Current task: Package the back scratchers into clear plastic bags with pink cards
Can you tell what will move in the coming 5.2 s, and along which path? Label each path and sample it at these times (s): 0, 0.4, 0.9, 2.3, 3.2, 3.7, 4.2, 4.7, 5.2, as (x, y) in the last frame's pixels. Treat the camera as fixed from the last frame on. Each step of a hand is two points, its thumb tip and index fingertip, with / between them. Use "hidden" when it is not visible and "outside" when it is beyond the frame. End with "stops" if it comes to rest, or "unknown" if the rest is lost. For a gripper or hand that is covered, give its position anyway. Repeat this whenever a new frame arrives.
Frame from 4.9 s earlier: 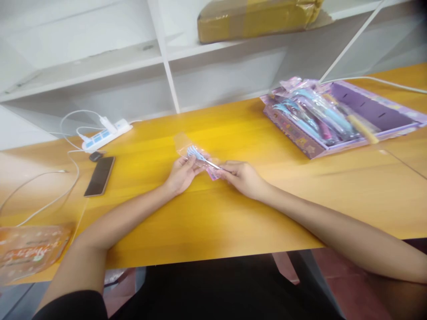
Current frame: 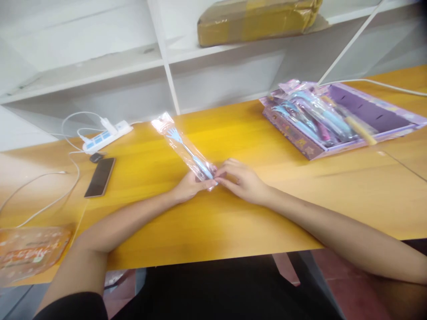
light blue back scratcher: (190, 154) (191, 157) (194, 162) (196, 163) (193, 197) (201, 210) (211, 226) (209, 225) (207, 225)
clear plastic bag: (185, 150) (184, 150) (188, 155) (189, 156) (194, 190) (203, 203) (213, 219) (211, 219) (209, 218)
small pink card: hidden hidden hidden hidden (213, 173) (220, 173) (226, 173) (229, 177) (225, 170)
left hand: (217, 183)/(216, 174) (218, 181)/(216, 178) (220, 187)/(220, 180) (220, 191)/(218, 195) (193, 158)/(193, 156) unknown
right hand: (216, 180)/(217, 181) (218, 177)/(217, 178) (217, 180)/(227, 186) (220, 182)/(213, 195) (218, 192)/(212, 181) (221, 181)/(217, 168) (223, 180)/(221, 166) (224, 170)/(224, 170) (224, 162)/(230, 165)

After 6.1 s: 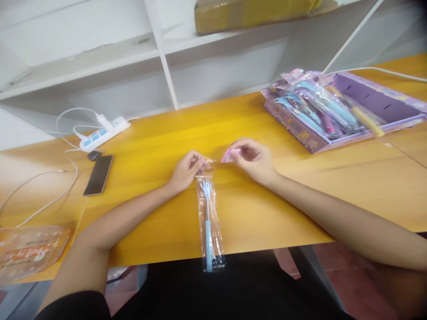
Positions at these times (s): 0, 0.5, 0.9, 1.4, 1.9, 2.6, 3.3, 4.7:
small pink card: (230, 156) (223, 165) (222, 165) (220, 165) (219, 166) (216, 167) (212, 168) (213, 170)
left hand: (205, 158)/(202, 162) (208, 162)/(205, 165) (208, 162)/(206, 164) (209, 164)/(206, 165) (213, 175)/(209, 166) (212, 174)/(207, 166) (212, 171)/(207, 163) (215, 176)/(220, 169)
right hand: (229, 154)/(230, 151) (222, 164)/(220, 157) (222, 165)/(219, 162) (221, 166)/(219, 159) (220, 167)/(221, 158) (215, 171)/(221, 165) (220, 169)/(219, 164) (222, 163)/(221, 162)

